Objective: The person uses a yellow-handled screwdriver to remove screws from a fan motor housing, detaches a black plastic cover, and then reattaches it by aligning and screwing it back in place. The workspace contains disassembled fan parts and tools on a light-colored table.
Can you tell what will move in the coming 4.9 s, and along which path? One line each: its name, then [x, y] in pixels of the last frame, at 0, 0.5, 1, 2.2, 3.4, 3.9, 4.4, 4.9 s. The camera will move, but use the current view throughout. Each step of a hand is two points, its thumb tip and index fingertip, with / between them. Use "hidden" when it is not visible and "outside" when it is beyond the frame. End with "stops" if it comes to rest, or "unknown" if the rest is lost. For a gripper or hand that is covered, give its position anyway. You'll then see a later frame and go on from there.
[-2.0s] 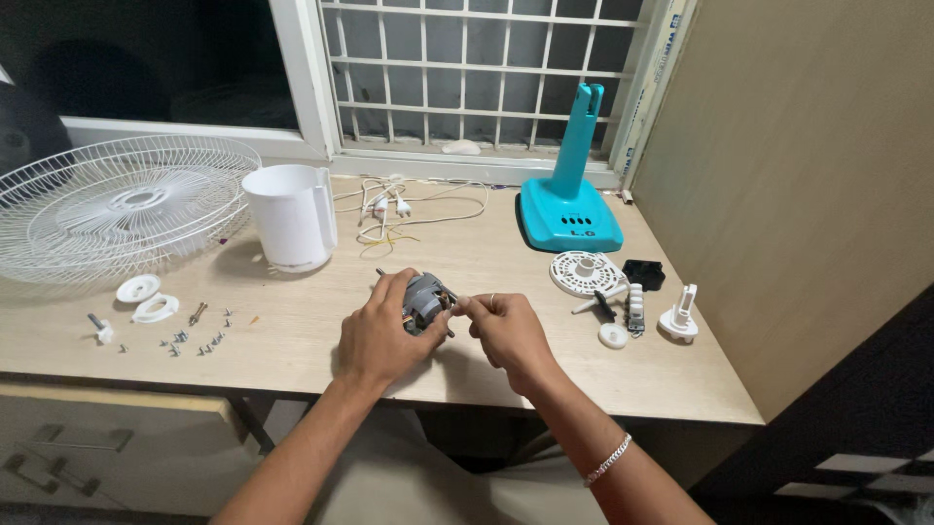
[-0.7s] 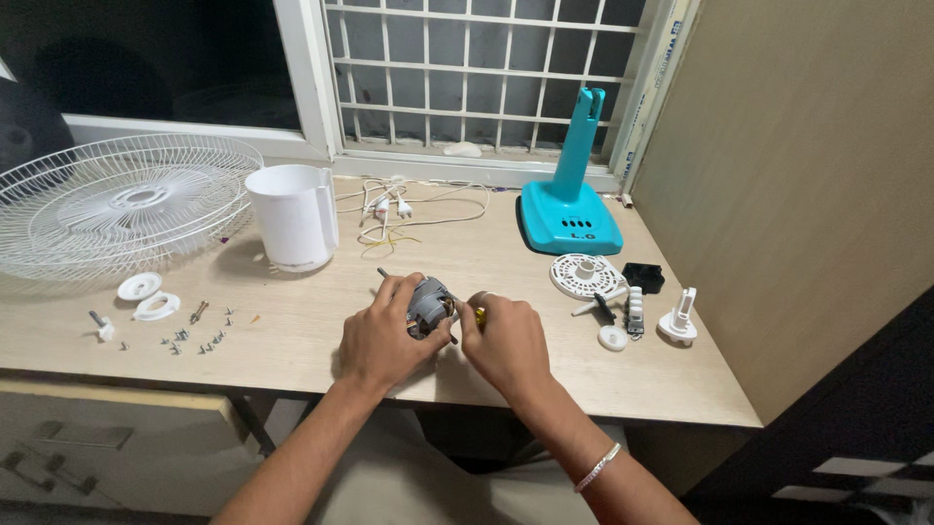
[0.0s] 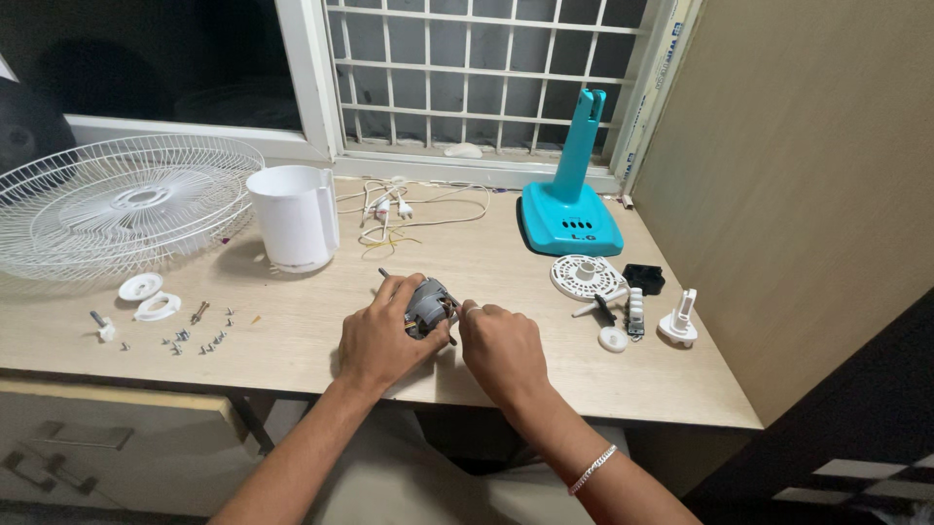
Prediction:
grey metal fan motor: [428, 308] [427, 306] [424, 304] [424, 310] [451, 279] [458, 271] stops
left hand: [446, 328]/[417, 282] [445, 326]/[417, 283] [445, 324]/[414, 279] [398, 340]/[388, 324] [428, 294]/[424, 286] [426, 292]/[423, 275] [455, 329]/[456, 299] [456, 334]/[452, 326]
right hand: [463, 312]/[469, 320] [473, 323]/[472, 306] [474, 316]/[474, 305] [495, 329]/[500, 331] [495, 345]/[495, 335] [494, 346]/[495, 334] [492, 344]/[494, 332] [504, 337]/[510, 330]

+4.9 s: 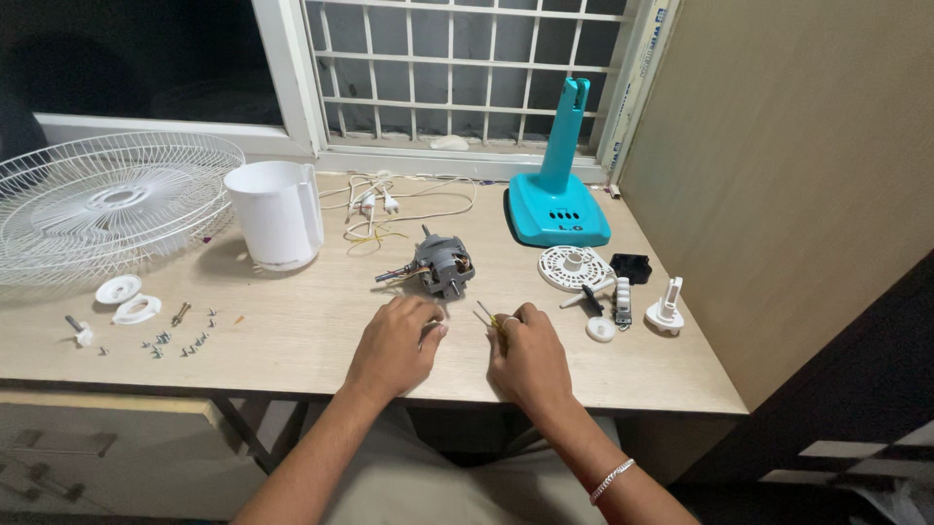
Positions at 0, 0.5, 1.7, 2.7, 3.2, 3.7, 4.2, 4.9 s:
grey metal fan motor: [444, 265] [444, 265] [440, 274] [410, 304] [411, 305] [413, 304] [416, 304] [422, 308]
yellow-handled screwdriver: [496, 325] hidden [519, 336] stops
left hand: [443, 329]/[438, 321] [445, 333]/[436, 333] [415, 269]/[363, 211] [379, 251]/[416, 268] [379, 253]/[416, 269] [380, 254]/[414, 270] [391, 256]/[415, 272] [410, 264]/[421, 274]
right hand: [491, 331]/[498, 323] [480, 310]/[498, 278] [439, 305]/[453, 247] [418, 340]/[449, 309] [419, 342]/[433, 334] [424, 337]/[437, 333] [431, 332]/[439, 319] [445, 328]/[440, 325]

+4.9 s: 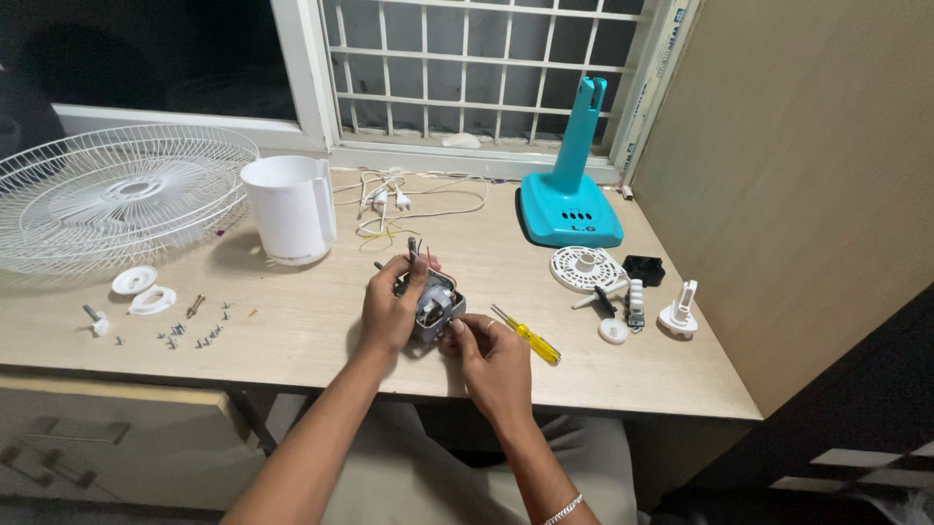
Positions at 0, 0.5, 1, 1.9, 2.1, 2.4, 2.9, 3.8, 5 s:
black plastic gearbox cover: [644, 270] [644, 270] [644, 270] [644, 270] [644, 270] [644, 270] [644, 270] [560, 273] [537, 295]
left hand: [423, 260]/[433, 270] [452, 331]/[400, 273] [445, 324]/[415, 267] [448, 328]/[411, 265] [446, 329]/[407, 265] [444, 323]/[407, 268] [442, 330]/[410, 269] [441, 330]/[409, 270] [424, 304]/[404, 272]
right hand: [456, 325]/[451, 321] [460, 321]/[459, 322] [457, 314]/[453, 280] [584, 300]/[601, 282] [639, 314]/[653, 297] [665, 303]/[672, 279] [665, 271]/[643, 238] [554, 291]/[563, 253] [530, 316]/[540, 276]

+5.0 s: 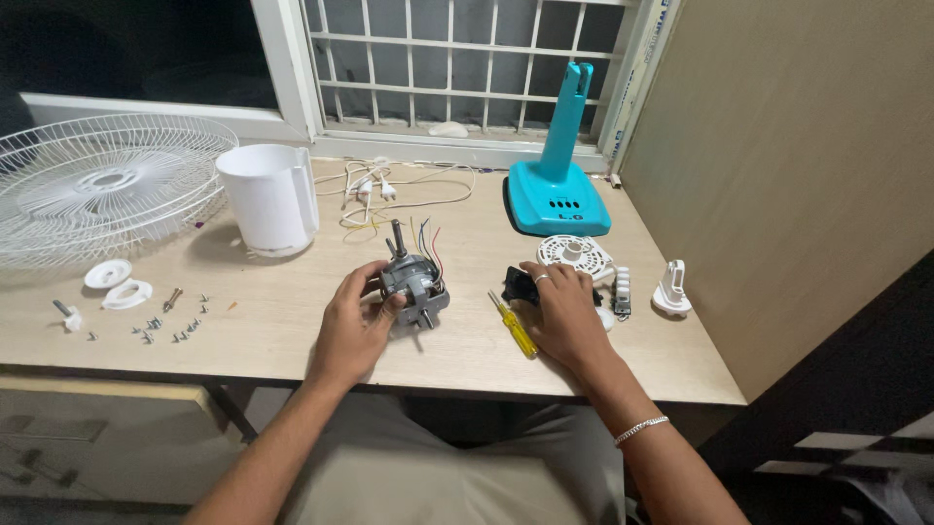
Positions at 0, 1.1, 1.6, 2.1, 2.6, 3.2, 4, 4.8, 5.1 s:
black plastic gearbox cover: [521, 286] [472, 288] [485, 281] [487, 278] [495, 277] [484, 287] [449, 318] [445, 322] [444, 327]
left hand: [406, 297]/[386, 265] [409, 296]/[388, 272] [404, 295]/[385, 271] [392, 286]/[388, 267] [435, 326]/[390, 269] [422, 308]/[388, 270] [421, 307]/[388, 269] [422, 307]/[389, 268] [427, 329]/[392, 260]
right hand: [515, 307]/[524, 267] [464, 310]/[480, 272] [479, 294]/[498, 259] [479, 298]/[500, 264] [481, 298]/[505, 268] [469, 309]/[489, 275] [466, 342]/[448, 311] [483, 341]/[443, 310] [465, 353]/[442, 308]

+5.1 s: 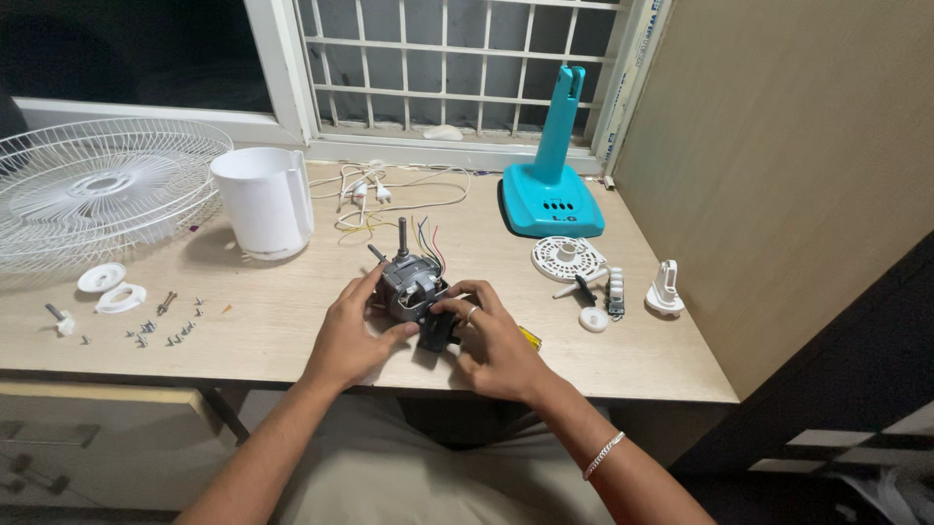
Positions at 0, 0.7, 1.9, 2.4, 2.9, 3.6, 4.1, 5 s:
black plastic gearbox cover: [438, 327] [462, 303] [468, 295] [463, 294] [457, 296] stops
left hand: [420, 329]/[385, 261] [398, 324]/[390, 271] [409, 280]/[404, 263] [407, 306]/[394, 273] [404, 309]/[390, 287] [400, 298]/[390, 282] stops
right hand: [459, 353]/[435, 308] [468, 309]/[453, 286] [470, 300]/[460, 278] [467, 314]/[468, 269] [454, 320]/[466, 279] [467, 311]/[465, 278] [461, 310]/[467, 289] [471, 296]/[467, 294]

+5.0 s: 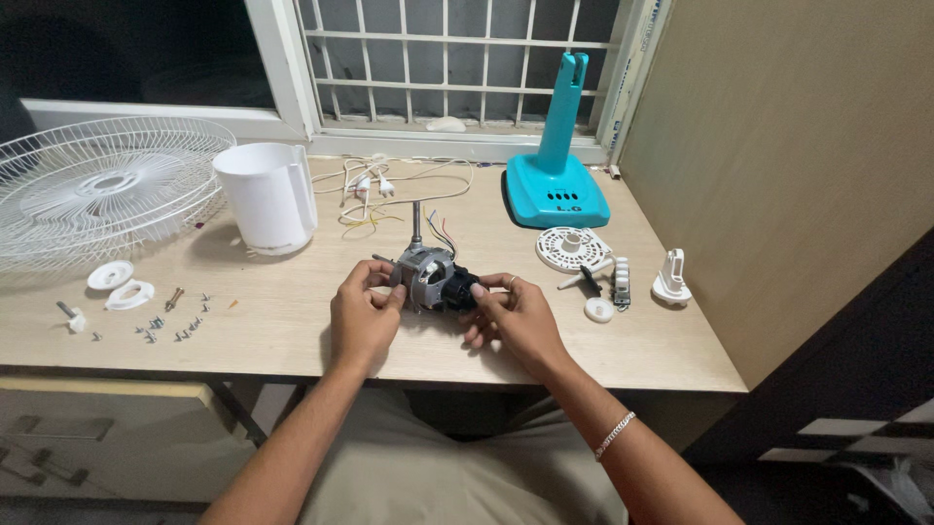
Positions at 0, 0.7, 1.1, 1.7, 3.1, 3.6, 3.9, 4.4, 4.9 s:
black plastic gearbox cover: [460, 289] [460, 284] [461, 285] [488, 275] [471, 289] [454, 289] stops
right hand: [476, 289]/[472, 287] [466, 310]/[474, 273] [461, 312]/[474, 274] [484, 302]/[497, 255] [458, 322]/[468, 276] [456, 317]/[465, 270] [460, 309]/[466, 271] [460, 310]/[469, 274] [454, 320]/[462, 278]

